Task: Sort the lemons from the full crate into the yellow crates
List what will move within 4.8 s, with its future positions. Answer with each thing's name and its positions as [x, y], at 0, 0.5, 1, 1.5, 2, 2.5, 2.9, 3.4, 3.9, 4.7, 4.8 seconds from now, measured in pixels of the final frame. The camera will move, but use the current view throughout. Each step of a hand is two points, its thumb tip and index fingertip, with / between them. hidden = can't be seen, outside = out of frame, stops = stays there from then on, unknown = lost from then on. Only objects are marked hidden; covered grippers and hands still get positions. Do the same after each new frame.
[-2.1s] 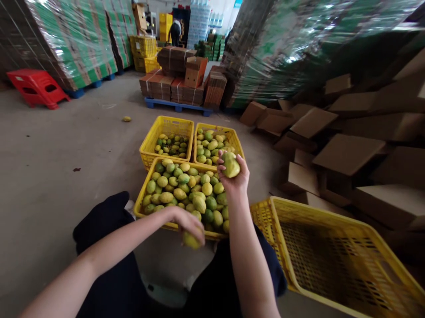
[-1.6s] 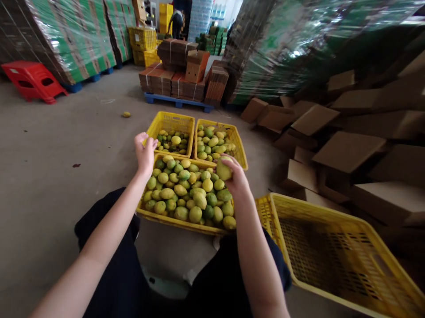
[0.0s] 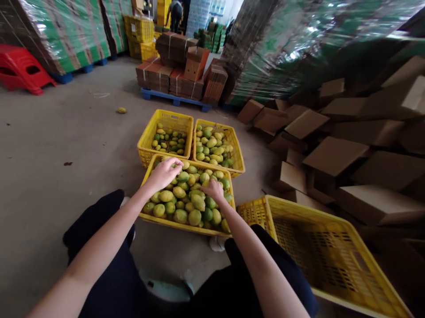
smooth yellow lemon: [206, 185] [179, 187] [163, 165] [178, 161] [199, 166] [207, 171] [206, 169] [196, 176] [194, 168] [193, 164] [192, 162]
large bumpy green lemon: hidden hidden hidden [209, 177] [224, 175] [231, 176] [230, 178] [214, 188] [217, 177] [214, 173] [212, 173]
left hand: [181, 166]/[182, 167] [181, 173]/[184, 173] [156, 157]/[165, 157] [170, 152]/[179, 163] [207, 181]/[197, 159] [214, 186]/[208, 159] [215, 188]/[206, 158] [204, 165]/[201, 180] [206, 178]/[197, 160] [194, 175]/[197, 156] [192, 173]/[191, 154]
right hand: [201, 187]/[206, 183] [193, 171]/[193, 166] unknown

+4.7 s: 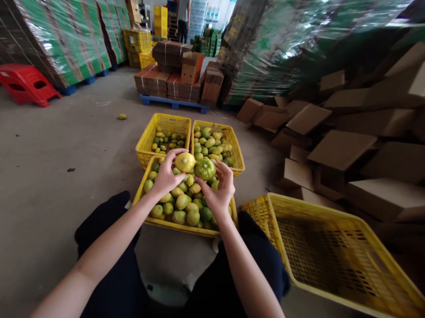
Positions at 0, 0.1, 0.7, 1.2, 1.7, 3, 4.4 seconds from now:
smooth yellow lemon: [185, 162] [184, 160] [179, 165] [182, 169] [186, 165] [183, 171] [185, 173]
large bumpy green lemon: [205, 170] [203, 170] [195, 180] [201, 176] [205, 170] hidden [197, 182]
left hand: [186, 173]/[188, 154] [184, 171]/[182, 152] [182, 151]/[184, 158] [183, 156]/[188, 161] [192, 171]/[187, 155] [182, 157]/[186, 159] [182, 164]/[189, 160]
right hand: [197, 177]/[214, 162] [195, 177]/[214, 164] [203, 168]/[191, 171] [206, 166]/[197, 168] [199, 173]/[210, 164] unknown

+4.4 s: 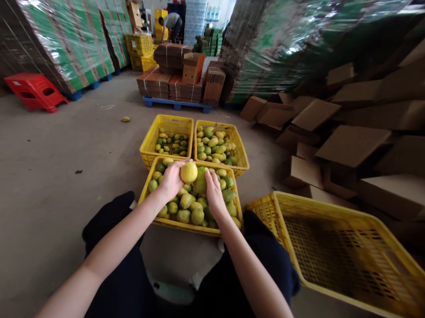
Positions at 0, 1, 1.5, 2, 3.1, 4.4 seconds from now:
smooth yellow lemon: [189, 172] [189, 164] [184, 169] [180, 155] [189, 174] [184, 174]
large bumpy green lemon: [201, 181] [211, 177] [207, 175] [222, 165] [213, 177] [210, 180]
left hand: [186, 163]/[192, 159] [190, 166]/[188, 151] [180, 162]/[190, 162] [188, 162]/[183, 148] [188, 161]/[199, 162] [184, 162]/[187, 158]
right hand: [205, 169]/[201, 171] [216, 169]/[218, 160] [214, 168]/[203, 167] [212, 169]/[229, 158] [222, 166]/[210, 156] [216, 167]/[211, 163]

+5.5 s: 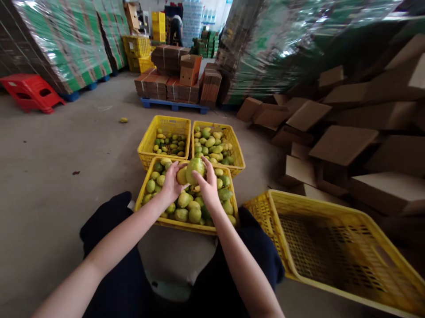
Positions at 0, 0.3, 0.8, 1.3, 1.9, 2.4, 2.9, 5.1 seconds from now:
smooth yellow lemon: [183, 176] [184, 174] [185, 172] [187, 169] [201, 159] [200, 173] [176, 200] hidden
large bumpy green lemon: [195, 170] [188, 175] [184, 174] [166, 163] [181, 167] [175, 172] [158, 160] [211, 145]
left hand: [178, 161]/[185, 163] [184, 164]/[190, 166] [178, 161]/[184, 164] [161, 153]/[170, 153] [179, 165]/[175, 156] [170, 164]/[177, 158] [151, 153]/[152, 147] [180, 183]/[177, 185]
right hand: [194, 170]/[198, 157] [184, 175]/[189, 160] [186, 172]/[191, 175] [188, 169]/[191, 168] [197, 172]/[210, 155] [204, 165]/[195, 164] [171, 191]/[172, 192] [248, 161]/[249, 164]

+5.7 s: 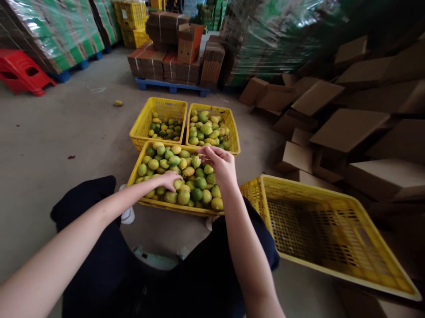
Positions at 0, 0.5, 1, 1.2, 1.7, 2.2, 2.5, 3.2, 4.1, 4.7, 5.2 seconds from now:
greenish-yellow lemon: [178, 185] [207, 148] [222, 151] [230, 150] [232, 148] [191, 157] [188, 155] [186, 160] [187, 158] [185, 149] [192, 150]
oval yellow lemon: hidden hidden hidden hidden [192, 155] [170, 148] [176, 142] [170, 155] [173, 155] [169, 139] [161, 147]
left hand: [180, 184]/[181, 177] [195, 137]/[201, 146] unknown
right hand: [205, 145]/[202, 149] [193, 148]/[202, 143] [224, 141]/[217, 146] [234, 141]/[226, 145] [239, 138]/[227, 142] [193, 142]/[186, 155] [183, 146]/[186, 152] [173, 166]/[185, 152] [190, 145]/[191, 153] [177, 155]/[191, 141] [198, 137]/[194, 142]

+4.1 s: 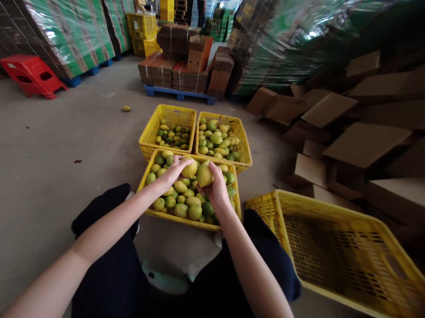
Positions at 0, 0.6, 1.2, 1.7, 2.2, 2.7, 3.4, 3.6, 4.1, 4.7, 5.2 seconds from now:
greenish-yellow lemon: [205, 174] [206, 166] [213, 167] [204, 177] [202, 181] [203, 182] [209, 167] [206, 165] [209, 163] [204, 164] [212, 157]
oval yellow lemon: [189, 169] [190, 154] [176, 160] [173, 166] [173, 171] [174, 170] [179, 159] [181, 159] [178, 156] [189, 154] [191, 155]
left hand: [192, 158]/[186, 159] [195, 168]/[193, 149] [172, 146]/[184, 145] [177, 153]/[179, 154] [180, 154]/[179, 161] [180, 155]/[181, 159] [173, 155]/[180, 149] [176, 156]/[183, 149] [169, 152]/[187, 154] [188, 150]/[189, 152] [194, 170]/[190, 147]
right hand: [210, 160]/[208, 168] [197, 171]/[212, 157] [220, 153]/[213, 157] [209, 158]/[199, 164] [204, 161]/[195, 170] [206, 163]/[196, 169] [215, 162]/[207, 156] [212, 158]/[204, 155] [216, 158]/[206, 157] [206, 158]/[206, 157] [202, 166]/[219, 150]

